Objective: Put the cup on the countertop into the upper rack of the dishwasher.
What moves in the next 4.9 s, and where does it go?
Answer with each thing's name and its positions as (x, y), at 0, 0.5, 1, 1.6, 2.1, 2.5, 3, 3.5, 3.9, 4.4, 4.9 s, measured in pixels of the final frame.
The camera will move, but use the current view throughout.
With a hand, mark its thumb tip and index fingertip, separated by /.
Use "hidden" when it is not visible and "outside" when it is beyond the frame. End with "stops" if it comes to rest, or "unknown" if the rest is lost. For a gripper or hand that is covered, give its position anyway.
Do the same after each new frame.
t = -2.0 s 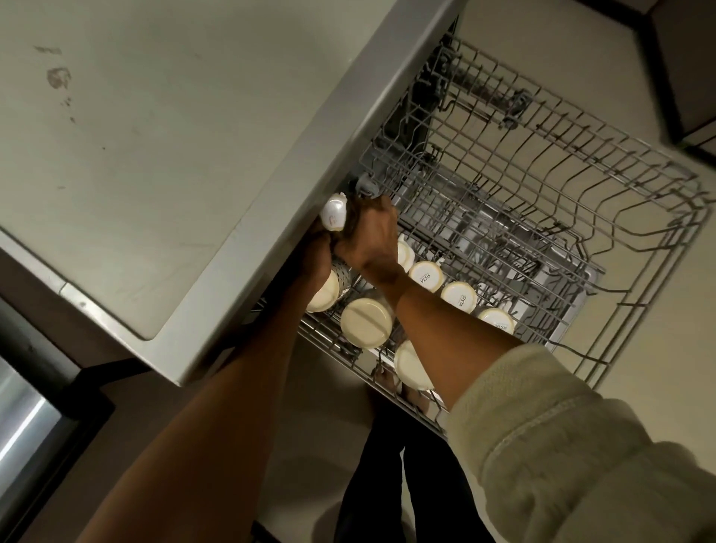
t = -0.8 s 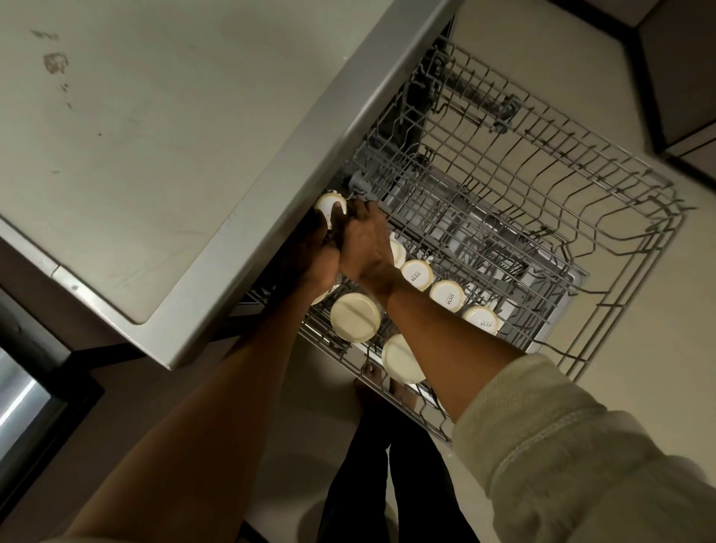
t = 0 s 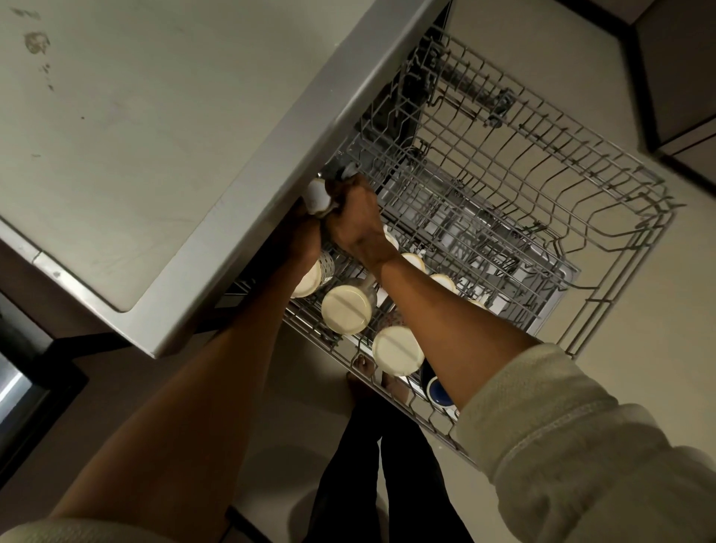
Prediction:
white gold-rimmed teacup: (442, 284) (442, 284) (442, 284) (442, 284) (442, 284) (439, 290) (439, 290) (441, 292) (444, 294) (461, 311) (465, 307)
white gold-rimmed teacup: (475, 305) (475, 305) (475, 305) (475, 305) (475, 305) (477, 310) (479, 318) (482, 320) (494, 333) (502, 343) (499, 332)
left hand: (315, 220)/(316, 218) (328, 225)/(328, 224) (336, 233)/(325, 215) (346, 268)/(348, 232) (375, 290)/(378, 251) (427, 324)/(433, 288) (435, 316)/(441, 274) (446, 310)/(441, 273) (449, 315)/(441, 276) (457, 333)/(461, 292) (460, 326)/(468, 288)
right hand: (319, 213)/(326, 200) (333, 215)/(334, 217) (341, 235)/(343, 220) (354, 265)/(372, 234) (391, 298)/(414, 258) (442, 326)/(468, 294) (459, 322)/(493, 309) (453, 318)/(487, 312) (464, 339)/(503, 323) (470, 352)/(506, 336) (471, 333)/(501, 325)

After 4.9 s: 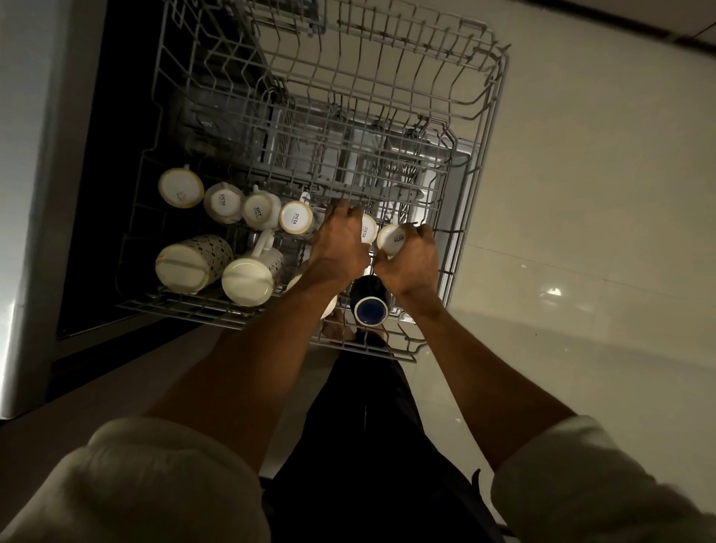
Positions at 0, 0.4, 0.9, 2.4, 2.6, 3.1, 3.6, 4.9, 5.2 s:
white gold-rimmed teacup: (296, 217) (296, 217) (296, 217) (292, 214) (308, 219) (309, 220) (323, 228) (314, 222) (311, 222)
white gold-rimmed teacup: (364, 228) (360, 229) (362, 229) (351, 229) stops
left hand: (362, 248)/(356, 210) (357, 251)/(353, 208) (357, 250)/(358, 208) (328, 247)/(328, 204) (315, 246)/(304, 198) (311, 237)/(299, 202) (316, 250)/(317, 211) (287, 235)/(279, 196) (273, 229)/(247, 191)
right hand: (374, 250)/(400, 230) (374, 250)/(404, 230) (376, 252)/(402, 230) (363, 245)/(394, 218) (338, 242)/(366, 215) (337, 243)/(370, 210) (338, 239)/(367, 211) (326, 241)/(352, 207) (303, 244)/(320, 201)

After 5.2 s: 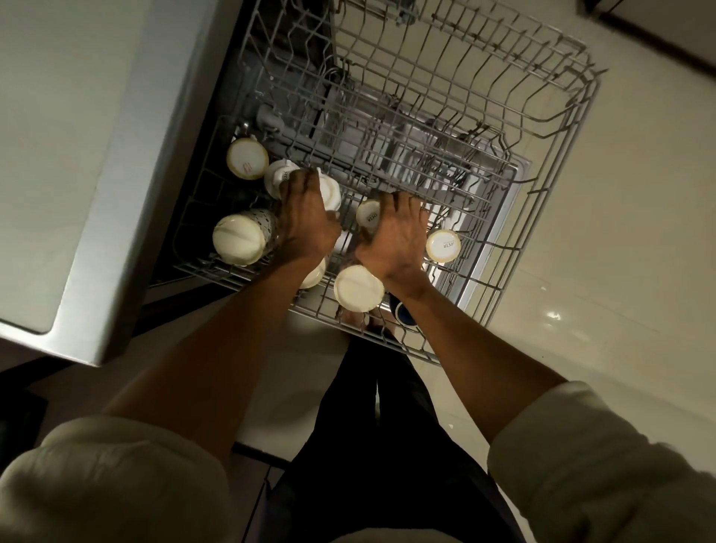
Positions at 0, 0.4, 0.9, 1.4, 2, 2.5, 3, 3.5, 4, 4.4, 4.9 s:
white teacup: (324, 193) (326, 191) (325, 188) (325, 187) (331, 190) (353, 205) stops
white gold-rimmed teacup: (370, 215) (363, 212) (363, 211) (372, 218) (377, 220) (379, 221) (379, 221) (387, 223) stops
left hand: (330, 216)/(311, 173) (336, 208)/(310, 173) (333, 211)/(315, 174) (334, 212)/(316, 175) (343, 219)/(324, 177) (345, 230)/(352, 190) (348, 229)/(350, 188) (302, 206)/(292, 178) (276, 177)/(244, 138) (276, 188)/(248, 136) (247, 183)/(227, 135)
right hand: (359, 236)/(383, 195) (355, 236)/(377, 193) (356, 234)/(374, 190) (363, 244)/(376, 193) (372, 243)/(383, 207) (373, 246)/(386, 210) (366, 248)/(386, 202) (321, 219)/(336, 176) (278, 195)/(299, 166) (279, 184)/(293, 175) (285, 196)/(299, 172)

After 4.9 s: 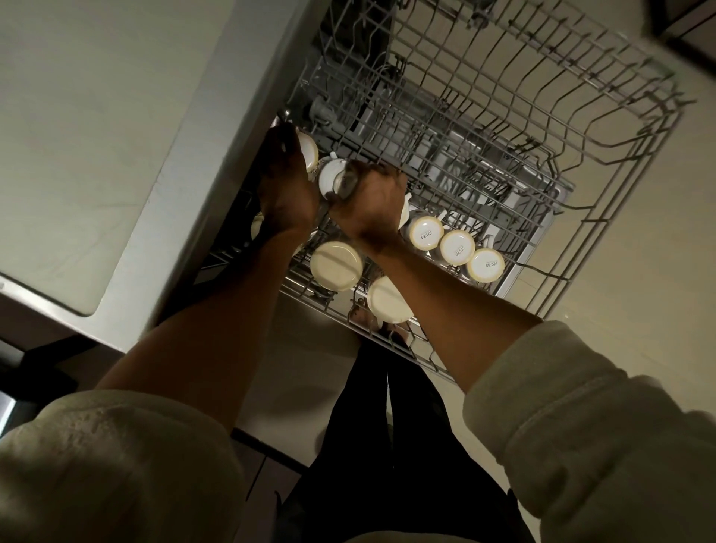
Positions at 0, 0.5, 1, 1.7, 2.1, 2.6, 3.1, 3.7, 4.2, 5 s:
white gold-rimmed teacup with red mark: (304, 151) (323, 172) stops
white scalloped teacup: (336, 179) (353, 188) (354, 187) (355, 189) (356, 190) (361, 194) stops
white gold-rimmed teacup: (456, 247) (456, 247) (456, 247) (456, 247) (456, 247) (456, 247) (477, 254) (476, 252) (473, 253) (468, 254)
white gold-rimmed teacup: (486, 265) (486, 265) (486, 265) (486, 265) (486, 265) (486, 265) (519, 276) (512, 273) (508, 272) (499, 275)
left hand: (293, 175)/(280, 123) (315, 199)/(315, 145) (321, 195)/(325, 158) (328, 200)/(332, 147) (328, 201)/(329, 149) (345, 204)/(340, 149) (454, 295)/(475, 246) (456, 293)/(478, 251) (458, 291)/(477, 251) (454, 296)/(467, 246)
right hand: (331, 194)/(348, 170) (342, 198)/(364, 178) (345, 188)/(366, 184) (339, 193)/(373, 186) (342, 196)/(375, 183) (389, 206)/(408, 188) (488, 284)/(529, 261) (487, 272)/(516, 261) (483, 270)/(508, 265) (482, 291)/(525, 261)

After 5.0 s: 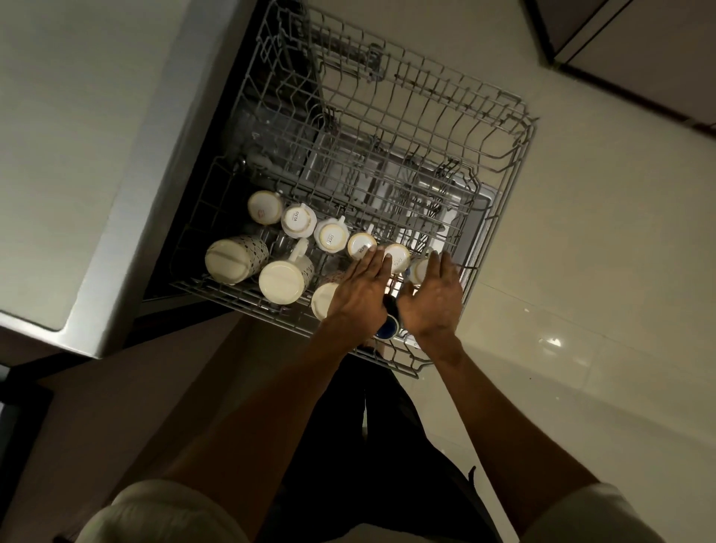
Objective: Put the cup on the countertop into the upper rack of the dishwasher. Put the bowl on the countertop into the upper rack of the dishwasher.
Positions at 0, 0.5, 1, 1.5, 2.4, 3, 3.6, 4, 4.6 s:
small steel measuring cup: hidden hidden hidden outside outside outside outside (24, 523) (414, 286)
left hand: (383, 293)/(387, 249) (333, 303)/(315, 249) outside outside outside outside outside (158, 468)/(77, 370) (420, 312)/(390, 228)
right hand: (407, 285)/(438, 255) (340, 297)/(355, 243) (50, 335)/(7, 240) outside outside outside outside (272, 398)/(248, 374) (485, 319)/(476, 286)

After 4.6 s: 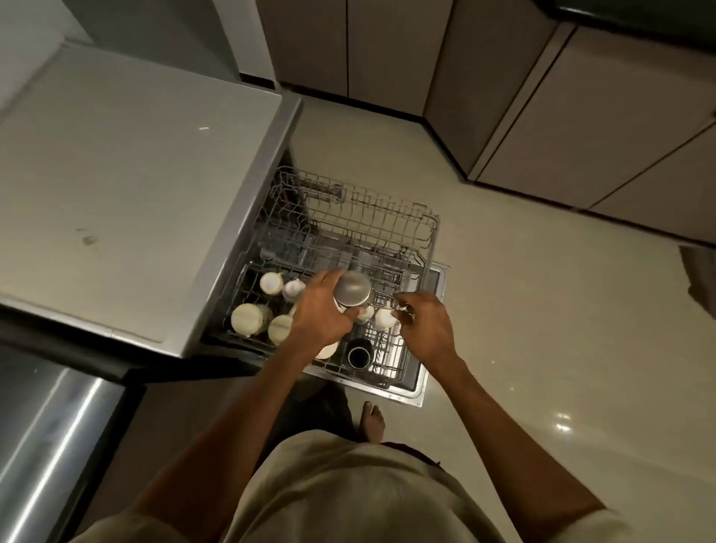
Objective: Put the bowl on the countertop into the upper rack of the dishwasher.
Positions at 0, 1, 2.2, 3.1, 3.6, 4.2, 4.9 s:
small steel measuring cup: (352, 289) (369, 237) (383, 249) (383, 258) (383, 258) hidden hidden
left hand: (362, 311)/(343, 270) (374, 255)/(367, 237) (386, 262)/(376, 244) (306, 236)/(294, 214) (54, 323)/(37, 277) outside outside
right hand: (401, 316)/(394, 298) (397, 269)/(398, 254) (375, 273)/(399, 255) (308, 233)/(315, 206) (82, 301)/(76, 262) outside outside

